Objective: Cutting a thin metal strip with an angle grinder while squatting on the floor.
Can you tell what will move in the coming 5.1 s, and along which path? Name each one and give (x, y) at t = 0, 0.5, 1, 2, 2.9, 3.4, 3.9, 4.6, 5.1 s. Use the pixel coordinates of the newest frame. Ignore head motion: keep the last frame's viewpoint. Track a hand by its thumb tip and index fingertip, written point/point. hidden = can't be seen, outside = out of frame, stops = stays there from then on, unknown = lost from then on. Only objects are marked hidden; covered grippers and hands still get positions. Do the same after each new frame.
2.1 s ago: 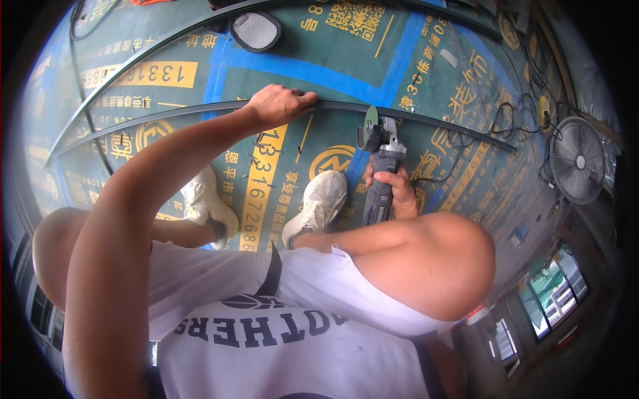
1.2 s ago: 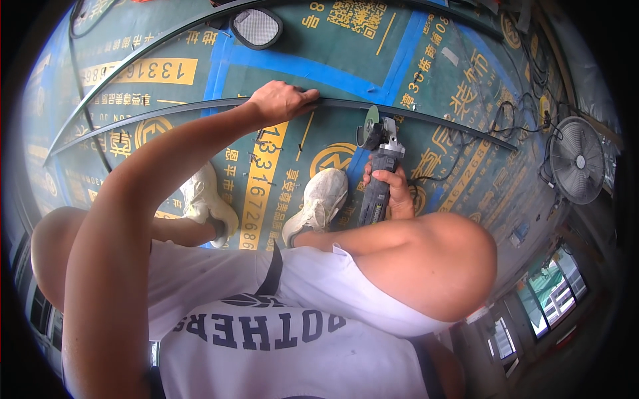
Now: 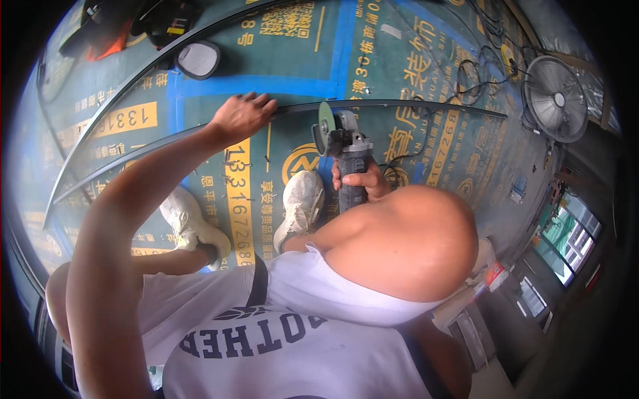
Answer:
angle grinder: (351, 158) (346, 157) (333, 159) (336, 145) (336, 144) (336, 144) (349, 158) (352, 152) (347, 154)
left hand: (267, 118)/(264, 108) (256, 118)/(250, 106) (258, 118)/(255, 109) (273, 110)/(264, 103) (274, 111)/(265, 105) stops
right hand: (347, 182)/(336, 158) (335, 177)/(341, 160) (320, 176)/(334, 157) (327, 160)/(345, 145) (327, 160)/(346, 142) (328, 159)/(347, 142) (342, 173)/(337, 159) (348, 163)/(339, 149) (342, 167)/(334, 153)

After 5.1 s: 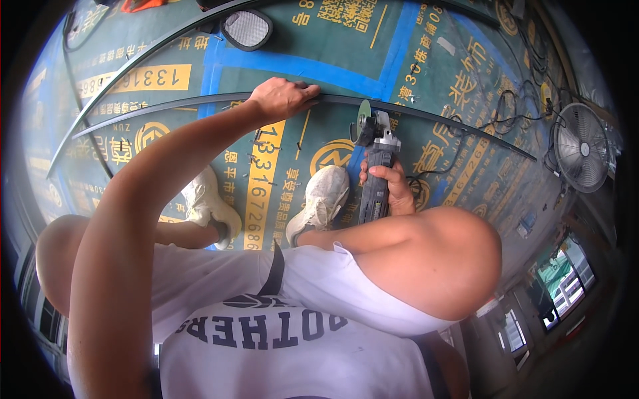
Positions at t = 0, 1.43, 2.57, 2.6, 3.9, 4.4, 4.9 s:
angle grinder: (380, 157) (384, 159) (360, 158) (369, 164) (368, 144) stops
long thin dark metal strip: (332, 98) (330, 99) (331, 88) (343, 92) (373, 96) stops
left hand: (314, 102)/(308, 92) (311, 104)/(307, 91) (250, 89)/(250, 81) (247, 88)/(248, 81) (320, 91)/(316, 81) stops
right hand: (373, 170)/(367, 153) (378, 174)/(371, 157) (351, 182)/(355, 170) (352, 182)/(356, 170) (356, 158)/(377, 145) (355, 155)/(377, 140) (355, 155)/(376, 140)

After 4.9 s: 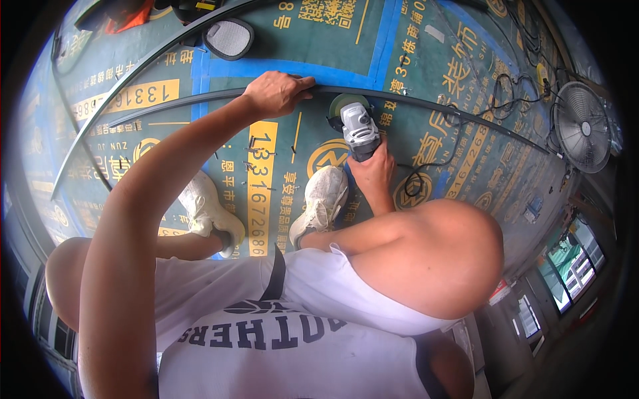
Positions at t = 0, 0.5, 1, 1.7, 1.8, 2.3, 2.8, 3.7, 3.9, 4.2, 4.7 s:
angle grinder: (361, 138) (361, 137) (362, 138) (376, 154) (376, 154) (377, 150) (369, 151) (374, 150) (376, 152) (374, 161) (370, 162)
long thin dark metal strip: (364, 92) (364, 91) (365, 92) (368, 97) (368, 97) (368, 97) (367, 98) (370, 97) (369, 97) (365, 97) (397, 98)
left hand: (308, 93)/(307, 85) (308, 94)/(307, 85) (307, 94)/(306, 85) (307, 98)/(306, 89) (307, 98)/(305, 89) (308, 98)/(307, 89) (308, 99)/(307, 90) (310, 98)/(309, 88) (309, 100)/(308, 90) (231, 105)/(227, 88) (258, 97)/(255, 88)
right hand: (352, 154)/(372, 136) (352, 153)/(372, 135) (354, 152)/(373, 136) (370, 166)/(363, 149) (370, 166)/(363, 149) (370, 164)/(364, 146) (363, 164)/(355, 147) (367, 162)/(359, 145) (371, 166)/(362, 149) (368, 177)/(358, 157) (357, 179)/(357, 163)

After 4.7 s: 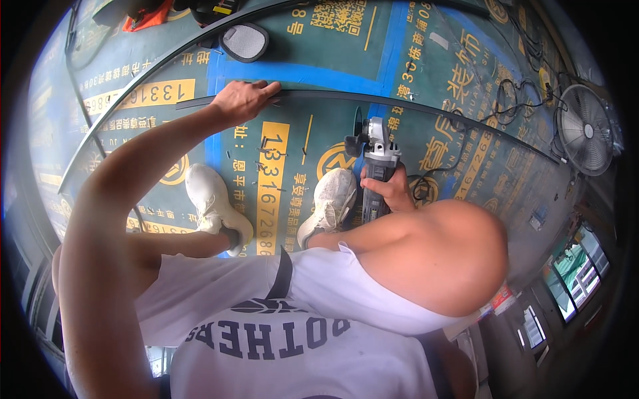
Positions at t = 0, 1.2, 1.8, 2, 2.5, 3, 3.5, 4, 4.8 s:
angle grinder: (378, 165) (382, 146) (381, 146) (381, 144) (380, 143) (388, 164) (392, 158) (395, 155) (387, 153)
left hand: (271, 100)/(268, 91) (312, 100)/(306, 92) stops
right hand: (366, 180)/(366, 165) (370, 160)/(388, 151) (368, 159)/(389, 145) (367, 159)/(390, 143) (368, 158)/(389, 145) (376, 180)/(375, 165) (384, 169)/(379, 154) (388, 169)/(381, 154) (379, 166)/(374, 150)

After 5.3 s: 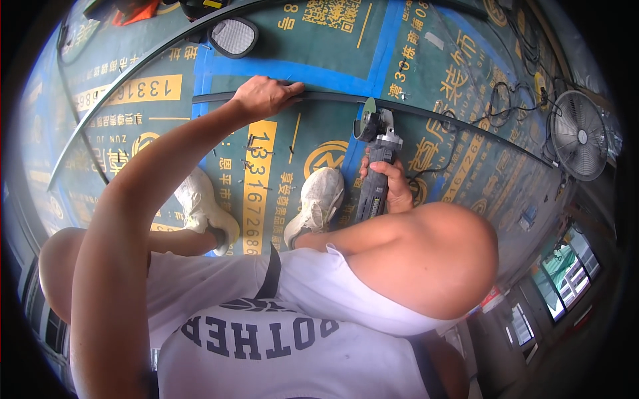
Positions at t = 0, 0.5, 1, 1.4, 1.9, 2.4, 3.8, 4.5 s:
angle grinder: (381, 154) (376, 162) (372, 163) (375, 159) (400, 162) (381, 197) (298, 144) (295, 140)
long thin dark metal strip: (404, 107) (395, 106) (423, 110) (433, 114) (441, 119) (447, 120) (419, 109) (419, 110)
left hand: (298, 98)/(296, 87) (225, 100)/(221, 86) (279, 94)/(277, 85) (299, 98)/(302, 89) (303, 74)/(309, 70) (389, 114)/(394, 94) (391, 115)/(376, 111) (391, 115)/(377, 110)
right hand: (373, 165)/(368, 150) (371, 179)/(364, 161) (363, 183)/(359, 166) (358, 176)/(362, 166) (379, 171)/(387, 163) (381, 215)/(394, 193) (295, 169)/(317, 151) (293, 166)/(316, 145)

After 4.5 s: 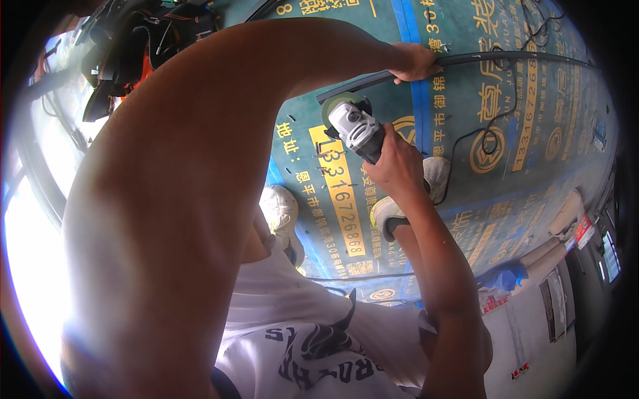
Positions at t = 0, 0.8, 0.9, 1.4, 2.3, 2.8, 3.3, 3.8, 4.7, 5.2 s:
angle grinder: (359, 133) (355, 133) (356, 133) (356, 133) (394, 159) (392, 152) (388, 144) (383, 154) (383, 152) (426, 173)
right hand: (368, 159)/(382, 130) (368, 155)/(380, 135) (368, 155)/(381, 135) (369, 154)/(382, 133) (384, 177)/(381, 158) (387, 166)/(380, 151) (380, 160)/(372, 147) (375, 171)/(369, 155) (376, 166)/(368, 153) (416, 193)/(413, 169)

